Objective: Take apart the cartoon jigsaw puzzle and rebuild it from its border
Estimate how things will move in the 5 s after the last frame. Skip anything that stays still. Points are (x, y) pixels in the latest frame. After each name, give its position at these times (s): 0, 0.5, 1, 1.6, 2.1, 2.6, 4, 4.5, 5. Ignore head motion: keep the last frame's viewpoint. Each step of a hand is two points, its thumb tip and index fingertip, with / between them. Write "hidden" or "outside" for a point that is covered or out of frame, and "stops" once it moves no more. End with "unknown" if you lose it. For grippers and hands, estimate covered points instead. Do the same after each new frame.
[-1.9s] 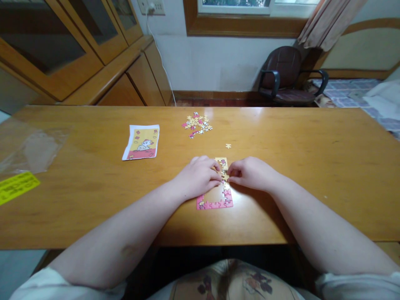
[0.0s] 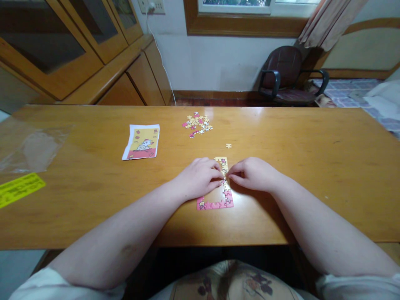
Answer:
yellow edge puzzle piece: (229, 146) (229, 146) (229, 146) (228, 146) (228, 147) (212, 160) stops
left hand: (222, 183)/(224, 181) (221, 181)/(222, 180) (202, 160)/(202, 158) (203, 155)/(205, 157) (203, 154)/(202, 153) (208, 160)/(209, 159) (203, 158)/(205, 158) stops
right hand: (232, 177)/(227, 179) (232, 174)/(228, 176) (225, 168)/(223, 159) (231, 148)/(231, 143) (228, 150)/(229, 150) (217, 160)/(215, 159) (214, 160)/(213, 160) (219, 158)/(218, 159) (225, 160)/(223, 161)

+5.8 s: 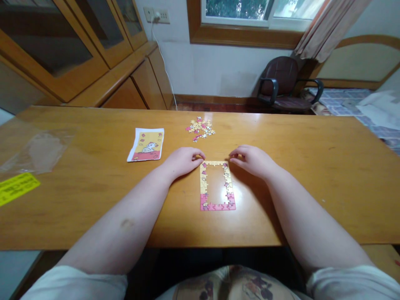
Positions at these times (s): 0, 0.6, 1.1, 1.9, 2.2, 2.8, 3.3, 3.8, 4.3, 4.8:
left hand: (202, 161)/(204, 160) (203, 168)/(205, 165) (206, 168)/(208, 167) (206, 208)/(209, 182) (207, 207)/(205, 170) (211, 207)/(205, 172) (207, 193)/(203, 162) (199, 181)/(202, 181) (196, 184)/(203, 181) (197, 183)/(201, 180)
right hand: (233, 161)/(232, 159) (230, 216)/(227, 194) (234, 202)/(233, 178) (230, 191)/(223, 164) (229, 192)/(223, 161) unknown

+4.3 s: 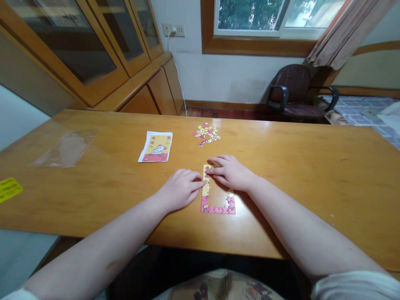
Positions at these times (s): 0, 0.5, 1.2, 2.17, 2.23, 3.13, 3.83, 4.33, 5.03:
left hand: (200, 188)/(206, 185) (200, 187)/(204, 184) (202, 189)/(205, 183) (194, 141)/(199, 138) (195, 142)/(201, 139) (202, 144)/(204, 140) (190, 141)/(190, 139) (190, 139)/(193, 137) (187, 137)/(192, 134)

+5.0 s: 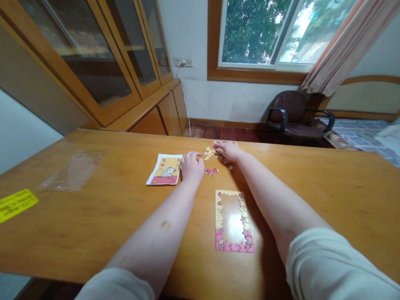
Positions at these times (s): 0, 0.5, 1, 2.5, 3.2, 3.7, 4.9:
bunch of white patterned puzzle pieces: hidden hidden hidden (225, 155) (232, 167) hidden (235, 168)
left hand: (198, 160)/(202, 156) (199, 159)/(203, 157) (200, 161)/(206, 161) (205, 163)/(202, 153) (203, 162)/(197, 157) (212, 166)/(214, 168) (219, 167)/(215, 158)
right hand: (216, 149)/(213, 145) (249, 166)/(244, 162) (215, 189)/(210, 178) (224, 166)/(223, 158) (230, 163)/(231, 165) (229, 162)/(229, 163) (234, 160)/(231, 162)

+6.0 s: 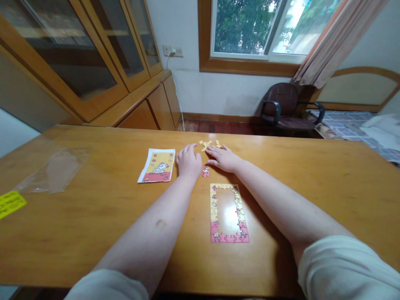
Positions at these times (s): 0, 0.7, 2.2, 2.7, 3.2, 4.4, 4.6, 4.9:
bunch of pink puzzle pieces: (206, 172) (206, 172) (201, 169) (211, 166) (220, 162) (227, 164) stops
bunch of white patterned puzzle pieces: hidden (220, 163) (249, 153) stops
left hand: (195, 154)/(197, 145) (189, 151)/(194, 144) (173, 150)/(179, 145) (174, 149)/(180, 147) (177, 148)/(183, 148) (222, 173)/(225, 166) (222, 173)/(226, 163) (222, 172)/(224, 173)
right hand: (207, 162)/(204, 151) (221, 169)/(216, 156) (205, 178)/(201, 160) (206, 176)/(203, 159) (222, 157)/(214, 159) (236, 169)/(232, 169) stops

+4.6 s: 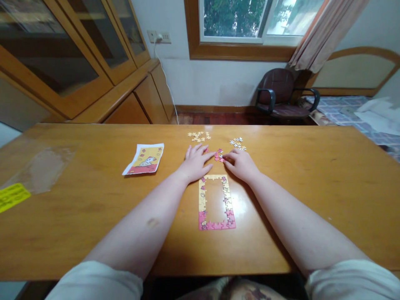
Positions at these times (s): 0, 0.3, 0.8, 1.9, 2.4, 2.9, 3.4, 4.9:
yellow and pink puzzle border: (216, 202) (216, 202) (216, 202) (216, 202) (216, 202) (214, 198) (209, 190) (208, 190)
patterned puzzle piece: hidden hidden hidden hidden (229, 155) (224, 156) (224, 155) (205, 191)
left hand: (212, 165)/(215, 155) (211, 164)/(213, 164) (207, 160)/(211, 153) (203, 175)/(204, 175) (211, 228)/(210, 185) (207, 222)/(205, 179) (202, 213)/(200, 172) (193, 180)/(196, 181)
right hand: (225, 160)/(222, 159) (223, 160)/(222, 160) (222, 162)/(220, 162) (225, 158)/(222, 158) (234, 156)/(227, 153) (232, 156)/(228, 153) (225, 156)/(224, 155) (208, 193)/(204, 193)

